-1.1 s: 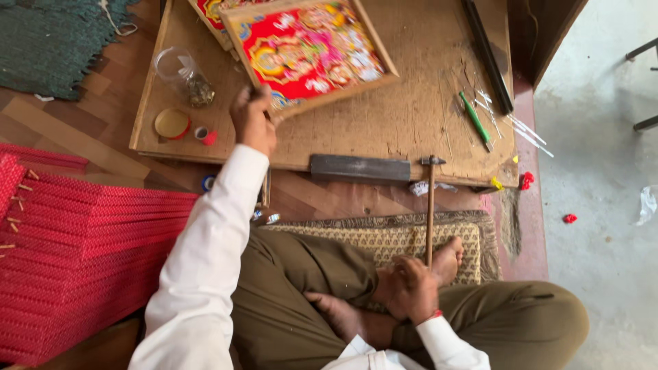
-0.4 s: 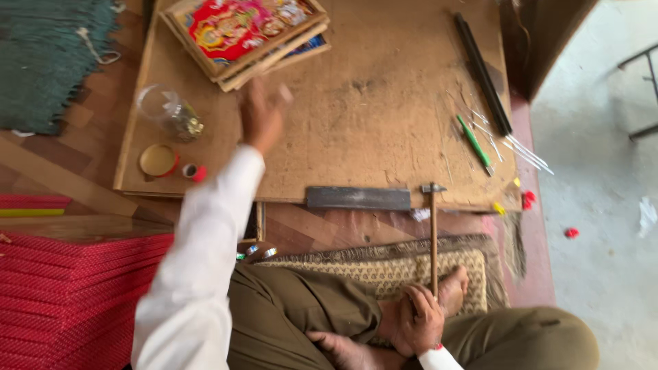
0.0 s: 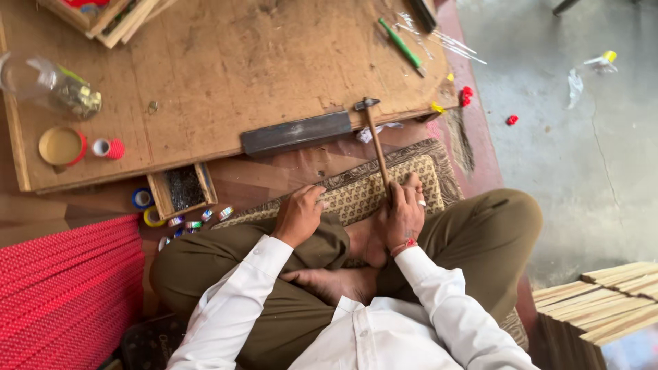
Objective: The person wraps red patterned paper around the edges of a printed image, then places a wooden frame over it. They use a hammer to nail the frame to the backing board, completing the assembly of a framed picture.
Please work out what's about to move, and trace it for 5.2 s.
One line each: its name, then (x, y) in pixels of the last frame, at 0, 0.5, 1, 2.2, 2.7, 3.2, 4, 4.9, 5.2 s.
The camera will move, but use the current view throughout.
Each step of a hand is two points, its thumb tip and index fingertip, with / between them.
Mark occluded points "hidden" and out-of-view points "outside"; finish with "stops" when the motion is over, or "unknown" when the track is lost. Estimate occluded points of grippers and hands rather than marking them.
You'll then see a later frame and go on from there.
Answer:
wood-framed red deity picture: hidden hidden outside outside outside outside (350, 173) (288, 171) (289, 165)
wooden-handled hammer: (378, 149) (397, 114) (409, 118) stops
left hand: (323, 201)/(322, 188) (315, 202)/(310, 191) (297, 205)/(293, 196) (298, 211)/(292, 201) (300, 212)/(295, 200) (316, 195)/(312, 183) (281, 146)/(297, 121) (169, 191)/(162, 193) (182, 180)/(176, 179)
right hand: (386, 202)/(393, 182) (409, 164)/(411, 152) (578, 247)/(615, 258) (636, 307)/outside (613, 321)/(650, 326) outside (428, 164)/(433, 147) (296, 149)/(296, 129) (288, 145)/(287, 138)

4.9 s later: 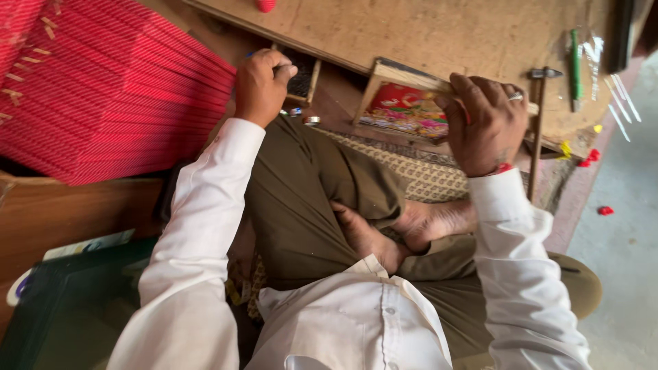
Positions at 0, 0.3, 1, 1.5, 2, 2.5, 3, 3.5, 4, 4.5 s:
wood-framed red deity picture: (422, 111) (422, 107) (427, 109) (427, 109) (427, 109) (442, 112) (442, 111) (440, 111) stops
small metal hanger: hidden hidden hidden outside (492, 38) (473, 71) (458, 79) (451, 80) (453, 64) (453, 63)
left hand: (294, 68)/(288, 66) (300, 70)/(296, 65) outside (447, 8)/(449, 7) (454, 75)/(462, 40) (431, 89)/(437, 81) (438, 91)/(434, 87) (436, 88)/(431, 87) (437, 77)/(436, 75) (434, 76)/(434, 75)
right hand: (440, 97)/(454, 78) (436, 88)/(436, 83) (477, 53)/(461, 69) (475, 40)/(487, 21) (494, 44)/(493, 41) (480, 78)/(484, 60) (474, 78)/(473, 74) (471, 79)/(467, 75) (470, 57)/(457, 57) (466, 63)/(453, 57)

